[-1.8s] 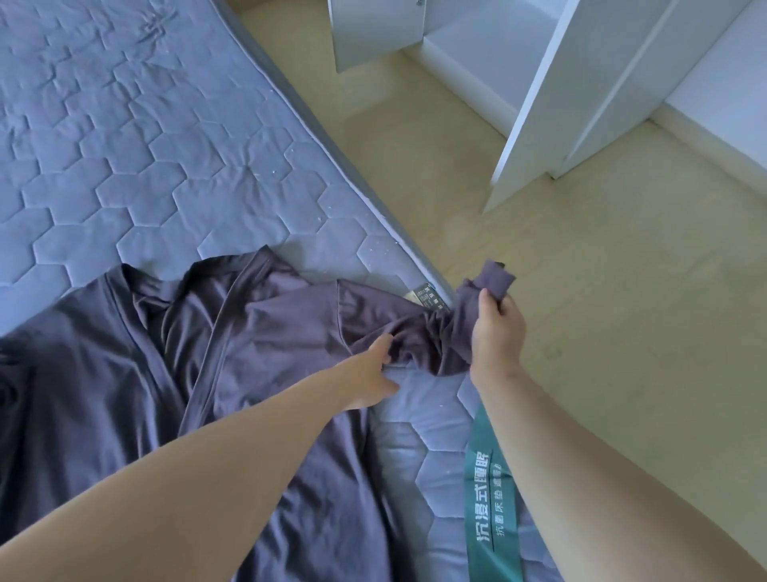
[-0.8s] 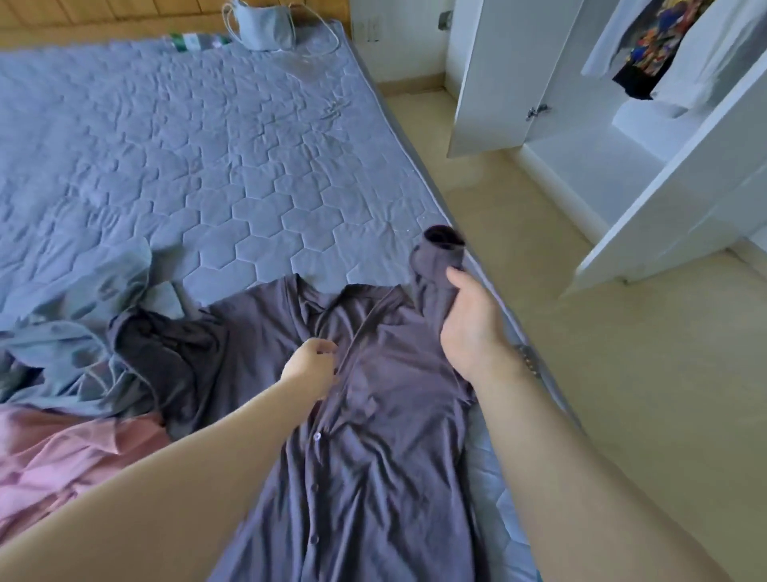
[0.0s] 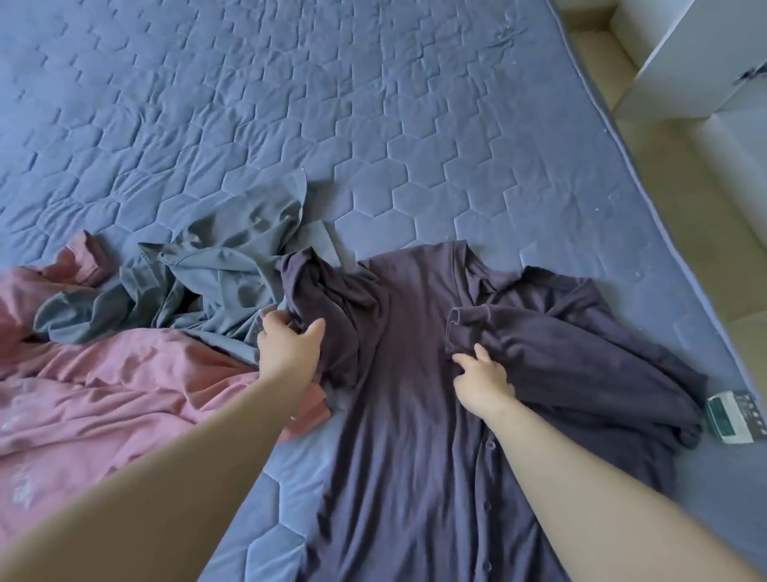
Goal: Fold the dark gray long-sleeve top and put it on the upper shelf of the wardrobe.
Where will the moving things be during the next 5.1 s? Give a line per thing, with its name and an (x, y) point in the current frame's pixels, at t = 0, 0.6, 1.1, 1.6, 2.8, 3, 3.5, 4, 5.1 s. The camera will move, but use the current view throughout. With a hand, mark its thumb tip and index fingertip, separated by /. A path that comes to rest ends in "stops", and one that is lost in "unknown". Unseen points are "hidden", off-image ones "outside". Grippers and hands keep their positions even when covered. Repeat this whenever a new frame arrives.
dark gray long-sleeve top: (467, 414) (440, 424) (469, 417) (434, 436) (451, 461) (460, 469) (463, 467) (566, 464) (498, 485)
left hand: (317, 319)/(297, 320) (282, 279)/(285, 287) (249, 275)/(244, 257) (134, 290)/(167, 276) outside outside (21, 57)/(29, 112) (638, 201)/(618, 235) outside
right hand: (461, 371)/(448, 349) (357, 350)/(361, 324) (348, 319)/(340, 317) (235, 314)/(232, 309) (337, 303)/(324, 290) (356, 315)/(334, 309) (401, 317)/(387, 315) (628, 359)/(620, 349) outside

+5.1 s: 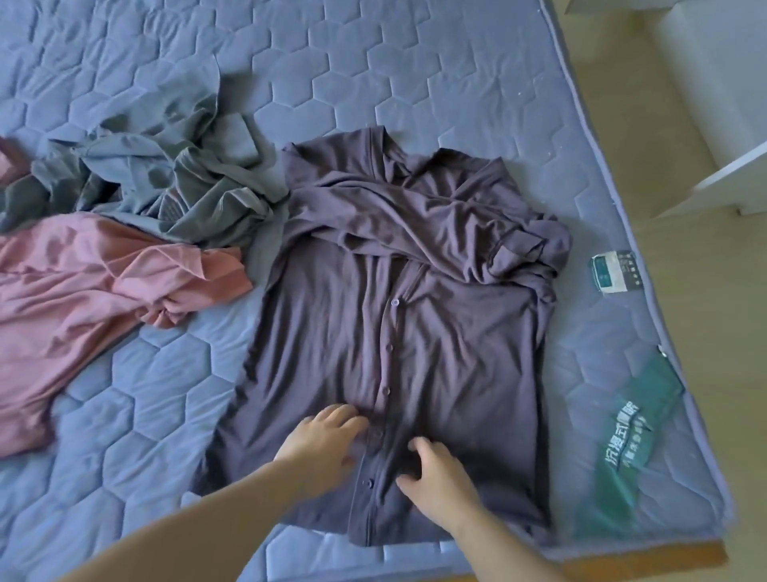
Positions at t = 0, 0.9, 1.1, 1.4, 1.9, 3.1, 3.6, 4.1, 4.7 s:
dark gray long-sleeve top: (401, 336) (403, 325) (405, 316) (411, 291) (428, 204) (425, 351) (422, 360) (418, 361) (413, 355)
left hand: (357, 447)/(373, 409) (293, 415)/(307, 401) (290, 408)/(308, 402) (326, 345)/(332, 338) (381, 183)/(372, 115) (345, 428)/(379, 399) (297, 394)/(285, 382) (299, 354)/(278, 304) (294, 291)/(265, 255)
right hand: (399, 465)/(405, 437) (474, 469)/(464, 461) (479, 448)/(473, 446) (488, 400)/(484, 375) (479, 211)/(509, 152) (499, 420)/(460, 394) (429, 435)/(427, 410) (420, 403)/(422, 392) (515, 341)/(513, 315)

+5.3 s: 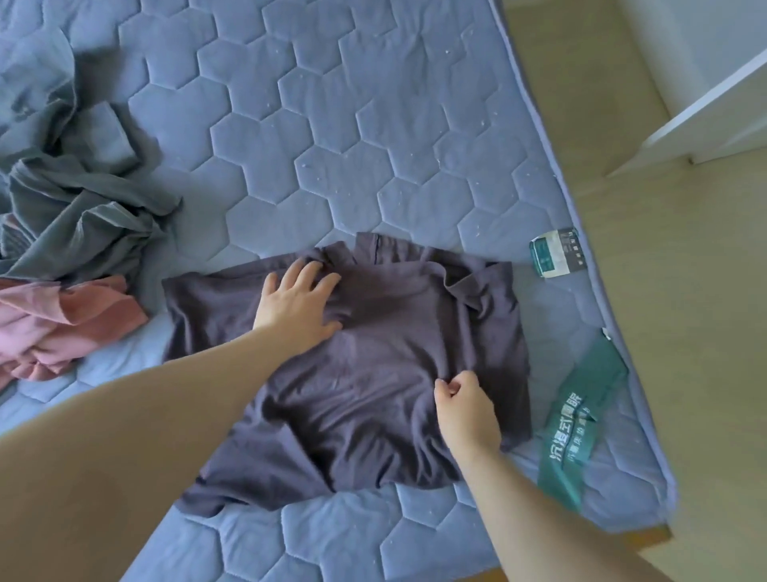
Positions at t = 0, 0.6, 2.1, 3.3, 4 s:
dark gray long-sleeve top: (360, 366) (378, 383) (381, 376) (377, 387) outside
left hand: (344, 318)/(337, 265) (354, 343)/(345, 315) (321, 379)/(286, 360) (333, 373)/(323, 388) (347, 505)/(358, 531)
right hand: (443, 377)/(451, 389) (379, 442)/(381, 465) (436, 415)/(444, 414) (427, 379)/(436, 381) outside

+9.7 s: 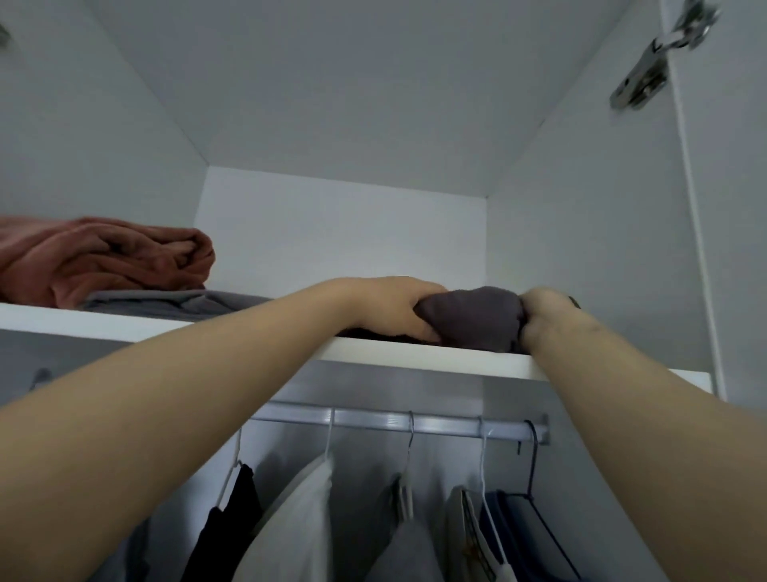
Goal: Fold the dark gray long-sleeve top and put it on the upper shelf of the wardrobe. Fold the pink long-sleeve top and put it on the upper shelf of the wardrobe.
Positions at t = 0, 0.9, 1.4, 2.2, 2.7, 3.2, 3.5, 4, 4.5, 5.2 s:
dark gray long-sleeve top: (467, 319) (398, 322) (405, 324) (392, 344) hidden hidden hidden hidden hidden hidden
left hand: (439, 339)/(454, 321) (330, 296)/(359, 311) (368, 315)/(356, 333) unknown
right hand: (510, 299)/(512, 292) (439, 333)/(419, 321) (451, 315)/(435, 314) unknown

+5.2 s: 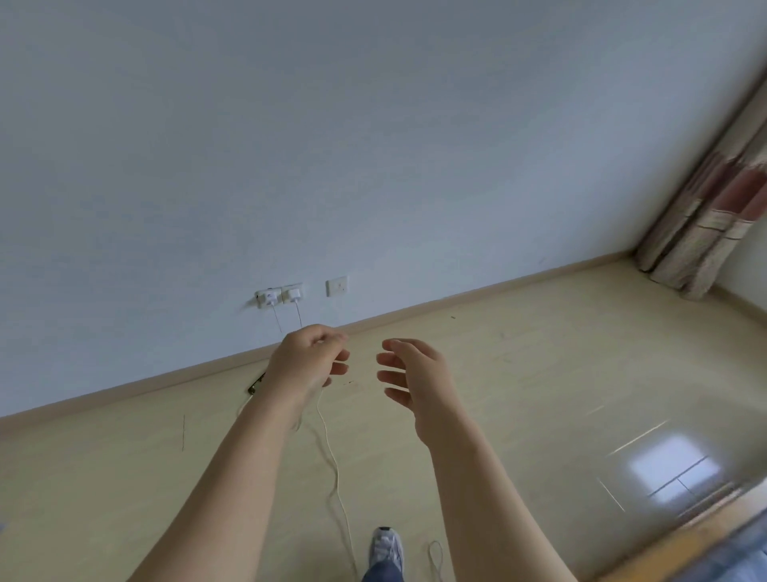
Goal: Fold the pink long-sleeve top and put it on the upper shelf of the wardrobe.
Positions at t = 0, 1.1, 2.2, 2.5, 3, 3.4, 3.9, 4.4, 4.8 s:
left hand: (343, 329)/(354, 336) (759, 260)/(763, 265) outside outside outside outside outside outside outside
right hand: (392, 343)/(381, 341) outside outside outside outside outside outside outside outside

